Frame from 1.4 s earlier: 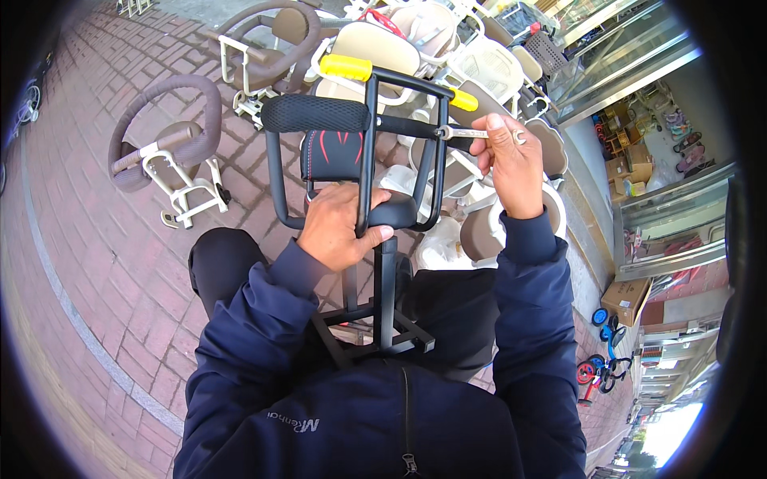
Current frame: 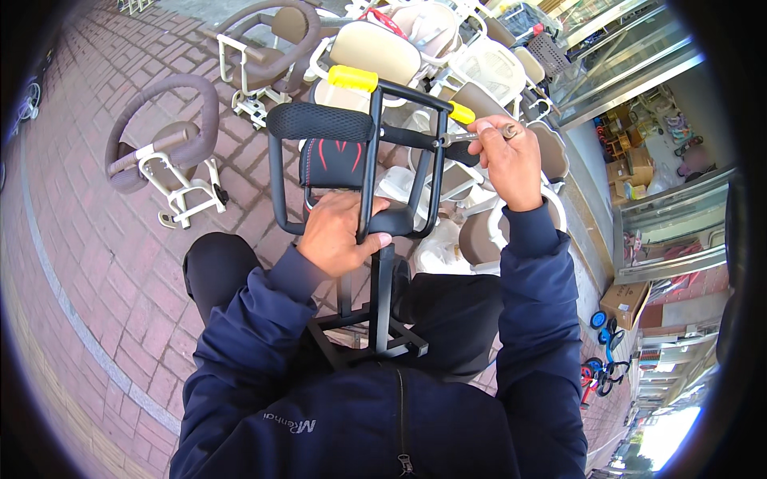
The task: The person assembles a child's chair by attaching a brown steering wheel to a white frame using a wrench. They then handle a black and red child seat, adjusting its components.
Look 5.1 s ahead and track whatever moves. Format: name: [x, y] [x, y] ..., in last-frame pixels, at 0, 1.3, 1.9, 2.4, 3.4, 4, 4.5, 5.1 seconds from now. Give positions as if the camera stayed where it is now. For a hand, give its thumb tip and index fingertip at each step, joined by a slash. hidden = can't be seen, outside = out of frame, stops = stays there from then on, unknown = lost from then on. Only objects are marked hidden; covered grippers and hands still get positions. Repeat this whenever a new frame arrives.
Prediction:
silver wrench: [473, 137] [462, 137] [461, 174] [462, 144] [419, 155] [433, 154] [404, 174] [390, 166]
black and red child seat with yellow grips: [364, 182] [367, 184] [366, 183] [361, 180] [352, 166] [356, 166] [349, 174] [353, 178]
right hand: [481, 122]/[470, 130] [474, 124]/[462, 132] [466, 178]/[460, 165] [476, 132]/[465, 140] [422, 162]/[417, 148] [431, 161]/[423, 146] [401, 186]/[403, 168] [388, 186]/[389, 166]

